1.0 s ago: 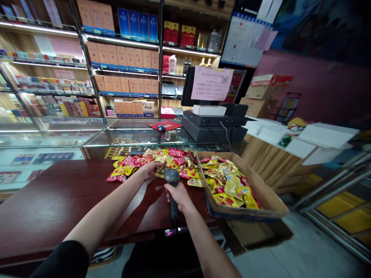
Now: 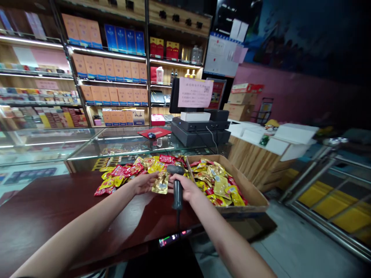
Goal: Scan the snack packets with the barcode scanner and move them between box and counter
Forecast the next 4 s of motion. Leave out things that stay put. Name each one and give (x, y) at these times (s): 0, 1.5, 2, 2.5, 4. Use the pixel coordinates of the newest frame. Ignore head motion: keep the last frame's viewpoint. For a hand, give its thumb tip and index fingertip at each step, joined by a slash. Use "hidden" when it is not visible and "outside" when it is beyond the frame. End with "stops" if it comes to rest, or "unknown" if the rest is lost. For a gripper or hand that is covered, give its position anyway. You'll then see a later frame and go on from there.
dark handheld barcode scanner: (177, 180) hidden (167, 164) hidden (159, 193)
yellow snack packet: hidden (157, 168) (157, 168) (155, 180) (153, 176)
left hand: (160, 172)/(161, 176) (140, 149)/(151, 159) (146, 153)/(152, 159) (159, 172)/(153, 174) (153, 181)/(153, 179)

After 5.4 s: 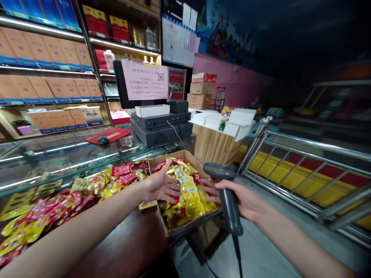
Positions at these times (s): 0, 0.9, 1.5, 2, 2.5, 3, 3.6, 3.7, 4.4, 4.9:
dark handheld barcode scanner: (226, 189) (85, 202) (104, 184) (117, 191) (114, 192) (112, 193) (116, 187) (119, 183) (154, 165) (185, 162)
red snack packet: hidden (30, 217) (84, 177) (101, 170) (102, 167) (106, 168) (112, 169) (115, 171) (147, 160) (176, 175)
right hand: (213, 185)/(206, 178) (73, 205)/(73, 201) (94, 183)/(95, 180) (105, 193)/(110, 195) (104, 193)/(109, 196) (102, 195)/(108, 199) (106, 187)/(112, 182) (108, 181)/(114, 176) (146, 158)/(150, 160) (180, 155)/(182, 156)

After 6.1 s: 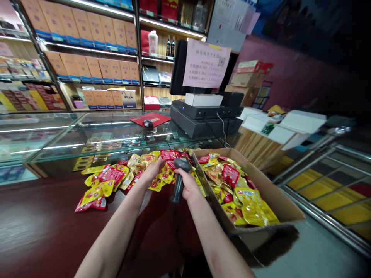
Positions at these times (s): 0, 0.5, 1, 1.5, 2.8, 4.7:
dark handheld barcode scanner: (180, 176) (179, 174) (177, 172) (177, 171) (172, 170) (191, 168)
yellow snack packet: (166, 175) (164, 172) (162, 168) (160, 163) (157, 160) (241, 177)
left hand: (162, 157)/(168, 160) (168, 165)/(168, 170) (165, 167)/(163, 160) (162, 162)/(160, 157) (163, 161)/(161, 157) (164, 152)/(169, 158)
right hand: (175, 169)/(176, 171) (174, 169)/(172, 166) (171, 167)/(170, 164) (168, 170)/(168, 168) (163, 169)/(165, 176) (185, 163)/(186, 163)

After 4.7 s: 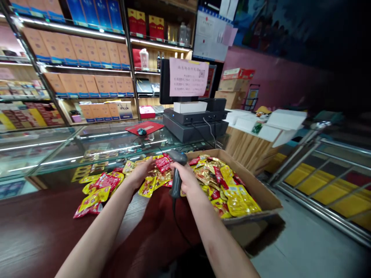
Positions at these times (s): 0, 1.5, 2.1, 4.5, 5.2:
dark handheld barcode scanner: (177, 168) (168, 169) (164, 170) (241, 148) (187, 162)
yellow snack packet: (147, 186) (154, 165) (150, 163) hidden hidden
left hand: (153, 156)/(159, 161) (158, 166)/(157, 163) (154, 164)/(151, 160) (212, 130)/(218, 141) (155, 143)/(168, 151)
right hand: (171, 164)/(173, 164) (162, 167)/(161, 166) (157, 170)/(157, 175) (237, 142)/(236, 144) (181, 156)/(182, 159)

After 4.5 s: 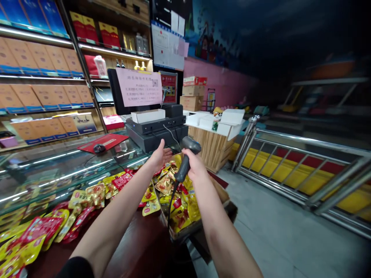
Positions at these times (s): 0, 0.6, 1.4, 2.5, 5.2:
dark handheld barcode scanner: (187, 154) (138, 179) (127, 204) (113, 202) (178, 161)
yellow snack packet: (147, 195) (147, 195) (111, 209) (102, 204) (166, 163)
left hand: (162, 140)/(173, 148) (99, 165)/(121, 170) (110, 195)/(112, 198) (101, 203)/(99, 199) (146, 145)/(165, 158)
right hand: (182, 150)/(183, 150) (130, 175)/(133, 177) (120, 199)/(123, 200) (104, 202)/(106, 201) (170, 156)/(172, 155)

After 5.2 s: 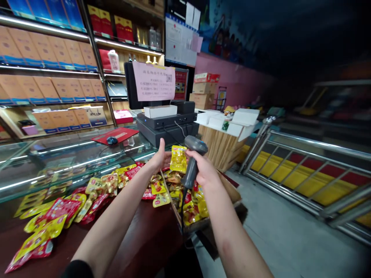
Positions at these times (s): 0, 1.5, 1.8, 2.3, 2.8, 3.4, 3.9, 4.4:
dark handheld barcode scanner: (194, 157) (123, 186) (127, 185) (133, 190) (133, 190) (126, 197) (130, 193) (139, 187)
yellow snack packet: (179, 158) (181, 171) stops
gold foil snack packet: hidden (106, 184) (114, 190) (119, 194) (121, 187) (119, 182) (122, 184) (121, 185)
left hand: (162, 139)/(179, 153) (94, 176)/(104, 180) (112, 182)/(118, 183) (120, 193)/(121, 189) (123, 193)/(124, 185) (122, 190)/(123, 183) (124, 189)/(122, 183) (115, 179)/(124, 183)
right hand: (187, 152)/(187, 150) (117, 183)/(117, 182) (120, 181)/(119, 179) (124, 188)/(126, 185) (125, 188)/(126, 184) (116, 198)/(119, 205) (120, 194)/(122, 190) (130, 186)/(132, 182)

